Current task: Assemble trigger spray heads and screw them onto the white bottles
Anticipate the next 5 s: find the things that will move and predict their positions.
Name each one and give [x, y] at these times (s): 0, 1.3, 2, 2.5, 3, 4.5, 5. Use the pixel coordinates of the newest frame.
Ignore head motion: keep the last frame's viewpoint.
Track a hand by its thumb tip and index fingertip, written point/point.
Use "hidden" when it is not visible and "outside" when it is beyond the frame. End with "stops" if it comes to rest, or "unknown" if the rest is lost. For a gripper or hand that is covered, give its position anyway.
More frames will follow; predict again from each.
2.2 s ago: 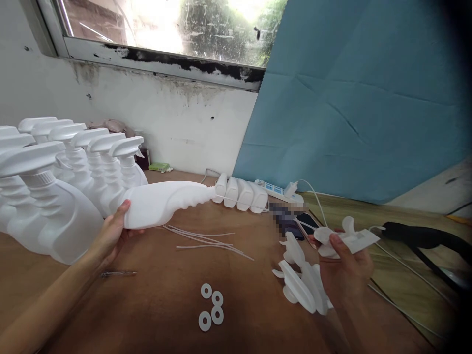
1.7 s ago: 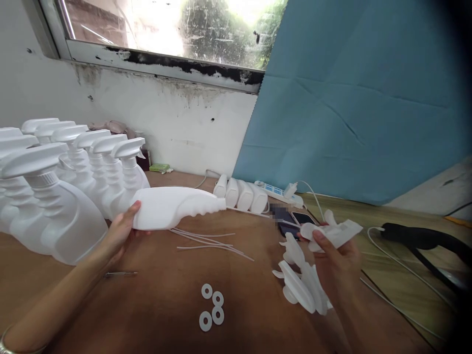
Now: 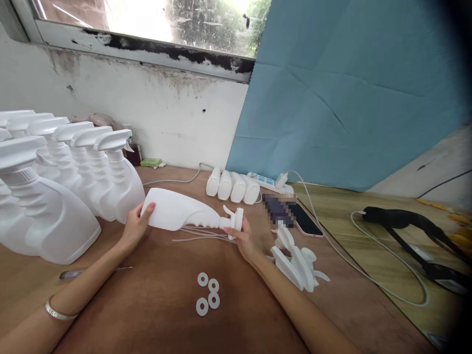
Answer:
white plastic bottle: [175, 210] [199, 229] [193, 232] [194, 230] [193, 234] [197, 228] [202, 246]
white trigger spray head: [235, 220] [224, 171] [199, 179] [205, 175] [202, 184] [218, 173] [217, 180]
left hand: [155, 203]/[158, 205] [184, 259]/[191, 228] [189, 259]/[195, 239] [190, 258]/[195, 238] [190, 264]/[196, 243] [192, 254]/[190, 237] [193, 281]/[200, 258]
right hand: [226, 225]/[231, 212] [232, 156]/[231, 154] [190, 206]/[190, 189] [192, 197]/[193, 187] [203, 206]/[174, 185] [211, 170]/[197, 172] [203, 175]/[194, 196]

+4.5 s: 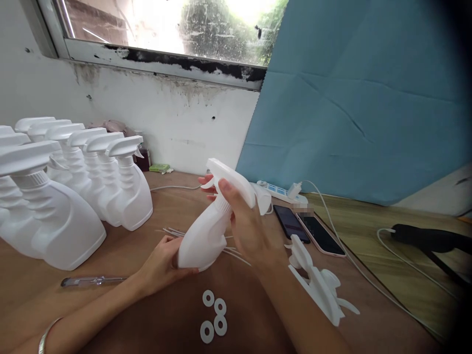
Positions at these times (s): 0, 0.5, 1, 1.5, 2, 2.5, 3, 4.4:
white plastic bottle: [204, 239] [208, 261] [216, 243] [172, 193] [151, 205] [151, 200] stops
white trigger spray head: [230, 183] [229, 191] [243, 184] [198, 144] [149, 153] [146, 150] stops
white trigger spray head: hidden hidden hidden hidden hidden [297, 285] [304, 301] [202, 274]
white ring gasket: [208, 298] [208, 298] [208, 298] [208, 298] [208, 298] [208, 298] [198, 289] [195, 266]
left hand: [196, 269]/[195, 249] [198, 303]/[205, 274] [197, 273]/[203, 238] [192, 270]/[188, 232] [192, 271]/[191, 238] [194, 307]/[213, 274] [196, 298]/[210, 291] [198, 264]/[198, 264]
right hand: [222, 180]/[206, 181] [214, 185]/[203, 208] [223, 179]/[220, 190] [179, 137]/[199, 138] [132, 159]/[161, 146] [129, 185]/[168, 154] [288, 283]/[279, 265] [204, 284]/[203, 272]

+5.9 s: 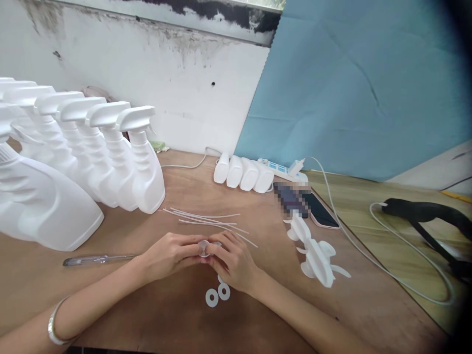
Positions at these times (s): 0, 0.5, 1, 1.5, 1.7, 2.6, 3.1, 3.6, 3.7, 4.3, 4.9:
thin white dip tube: hidden hidden hidden [228, 228] [228, 228] [225, 214] [251, 192] [229, 200] [225, 203] [211, 231] [158, 220]
left hand: [204, 259]/[208, 257] [202, 257]/[201, 254] [202, 251]/[202, 246] [201, 256]/[203, 251] [202, 253]/[204, 246] [202, 251]/[197, 251] [204, 254]/[203, 245] [203, 254]/[202, 244] [203, 253]/[202, 244] [203, 252]/[201, 246] [204, 252]/[200, 247]
right hand: [209, 254]/[205, 253] [206, 256]/[210, 237] [207, 256]/[208, 239] [208, 255]/[205, 244] [206, 267]/[208, 242] [236, 224]/[233, 226] [228, 219]/[223, 215] [219, 225]/[211, 221] [217, 225]/[210, 220] [214, 233]/[204, 227] [200, 238]/[200, 243]

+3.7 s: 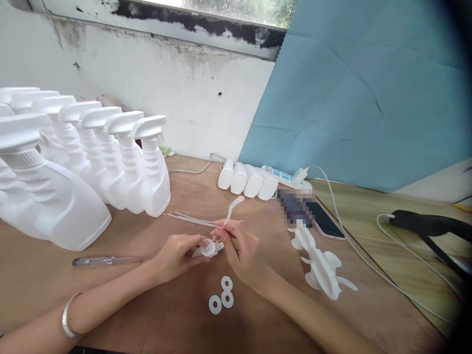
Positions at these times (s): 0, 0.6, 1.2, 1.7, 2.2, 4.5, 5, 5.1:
white trigger spray head: [209, 248] [207, 248] [204, 250] [206, 250] [212, 245] [287, 226] [281, 225] [272, 227]
white plastic bottle: [226, 174] [226, 174] [226, 174] [226, 174] [226, 174] hidden [152, 228] [178, 222]
thin white dip tube: [231, 209] [217, 236] [166, 224] [184, 208] [186, 213] [243, 185] [248, 213] [252, 225]
right hand: [223, 231]/[216, 226] [220, 238]/[211, 232] [206, 242]/[205, 248] [210, 243]/[207, 249] [213, 248]/[224, 224] [291, 225]/[291, 222] [285, 225]/[285, 220] [275, 227]/[275, 220]

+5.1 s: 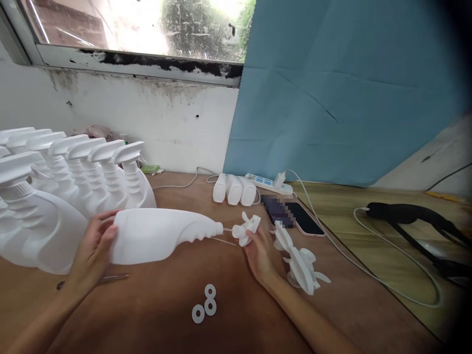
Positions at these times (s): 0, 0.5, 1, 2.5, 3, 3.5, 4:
white trigger spray head: [246, 230] [240, 236] [236, 239] [238, 241] [239, 242] [236, 251] [233, 255]
white plastic bottle: [159, 234] [177, 234] [173, 236] hidden [176, 240] [158, 262] [159, 262]
left hand: [119, 222]/[121, 213] [146, 215]/[149, 213] [145, 218]/[147, 212] unknown
right hand: [248, 230]/[249, 223] [228, 248]/[236, 232] [229, 248]/[231, 234] [229, 245]/[228, 242] [233, 239]/[229, 240] [225, 250]/[223, 250] [225, 253]/[222, 254]

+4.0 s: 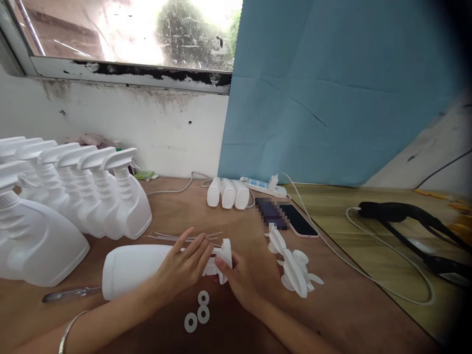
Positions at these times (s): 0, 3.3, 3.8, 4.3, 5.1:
white trigger spray head: [223, 259] [51, 181] stops
white plastic bottle: [147, 269] [82, 236] stops
white ring gasket: [191, 322] [191, 322] [191, 322] [190, 305] [185, 290]
white trigger spray head: [277, 241] [277, 241] [272, 233] [227, 234] [199, 257]
right hand: [215, 257]/[213, 259] [225, 244]/[223, 232] [267, 236]/[259, 218] [235, 239]/[233, 220] [206, 260]/[204, 258]

